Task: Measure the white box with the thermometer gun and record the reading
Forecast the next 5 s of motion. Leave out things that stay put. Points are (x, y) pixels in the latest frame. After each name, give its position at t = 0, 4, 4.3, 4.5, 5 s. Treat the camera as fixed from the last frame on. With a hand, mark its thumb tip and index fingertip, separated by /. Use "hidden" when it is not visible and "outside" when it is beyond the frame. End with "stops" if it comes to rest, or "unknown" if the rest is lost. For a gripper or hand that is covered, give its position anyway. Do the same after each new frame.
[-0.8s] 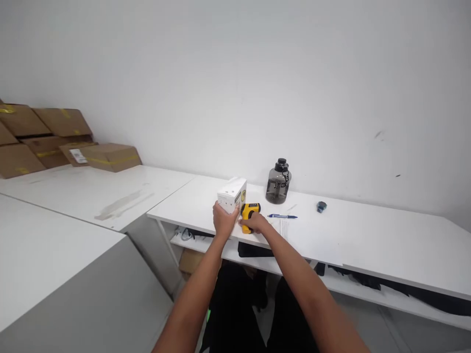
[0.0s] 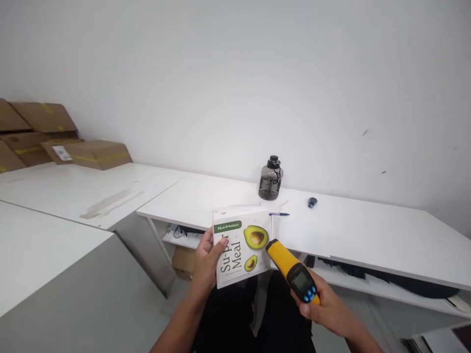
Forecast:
white box with avocado print: (241, 245) (216, 201) stops
yellow and black thermometer gun: hidden (281, 257) (280, 255) (278, 255) (266, 248)
left hand: (226, 238)/(221, 226) (223, 211)/(202, 204) stops

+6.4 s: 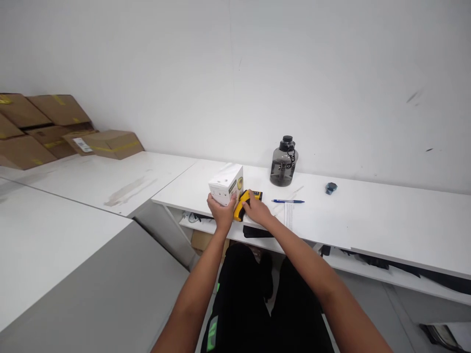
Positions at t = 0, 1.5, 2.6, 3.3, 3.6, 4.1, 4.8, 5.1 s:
blue pen: (288, 201) (312, 198) (311, 198) (312, 198) (311, 198) (311, 198) (314, 200) (299, 203)
left hand: (234, 197)/(212, 191) (281, 232)/(284, 224) stops
right hand: (246, 201)/(250, 190) (298, 201)/(298, 207) (298, 202)/(298, 207) (299, 201)/(299, 206) (298, 201)/(299, 206) (298, 202)/(299, 207) (302, 196)/(301, 196) (304, 199)/(301, 192)

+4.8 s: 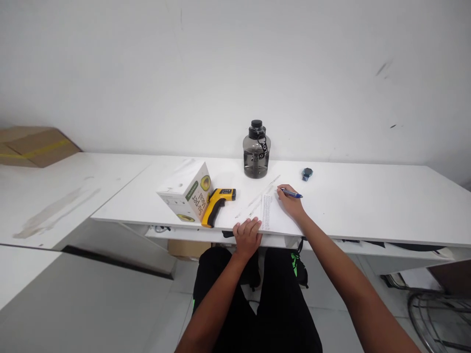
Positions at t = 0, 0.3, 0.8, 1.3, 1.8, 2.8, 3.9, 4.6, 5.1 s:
white box with avocado print: (187, 190) (187, 190) (187, 190) (187, 190) (187, 190) (188, 192) (231, 262) stops
yellow and black thermometer gun: (217, 202) (217, 202) (217, 202) (217, 202) (229, 211) (267, 282) (280, 288) stops
blue pen: (290, 193) (275, 197) (267, 191) (262, 194) stops
left hand: (258, 229)/(261, 222) (258, 229)/(260, 222) (257, 232)/(261, 222) (224, 222)/(210, 211) (222, 226)/(221, 222) (199, 202)/(171, 195) (227, 289)/(201, 254) (227, 293)/(199, 254) (227, 293)/(199, 254)
right hand: (278, 189)/(277, 189) (280, 192)/(277, 184) (279, 193)/(275, 185) (269, 198)/(266, 184) (242, 250)/(238, 250) (258, 294)/(258, 284) (281, 309)/(280, 303) (276, 314)/(273, 297) (278, 313)/(276, 304)

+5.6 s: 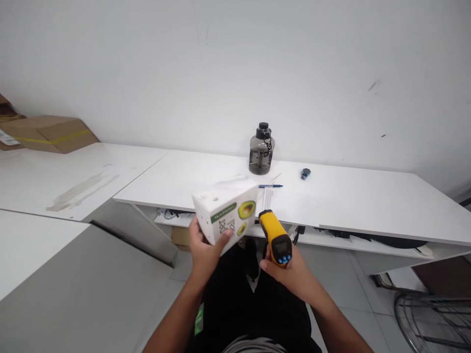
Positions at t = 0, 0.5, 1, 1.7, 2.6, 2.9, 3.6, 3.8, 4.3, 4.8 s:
white box with avocado print: (225, 214) (209, 177) stops
yellow and black thermometer gun: (276, 238) (276, 234) (271, 232) (267, 227) (238, 200) stops
blue pen: (269, 185) (269, 185) (269, 185) (269, 185) (269, 185) (265, 186) (286, 187) stops
left hand: (229, 227)/(203, 211) (219, 190)/(194, 183) (219, 194)/(192, 188) (219, 194)/(193, 188) (219, 194)/(194, 189) (219, 194)/(193, 189) stops
right hand: (262, 259)/(267, 251) (262, 248)/(265, 239) (258, 242)/(262, 237) (254, 233)/(261, 222) (251, 184)/(250, 179) (278, 187)/(276, 185) (276, 183)/(277, 192) stops

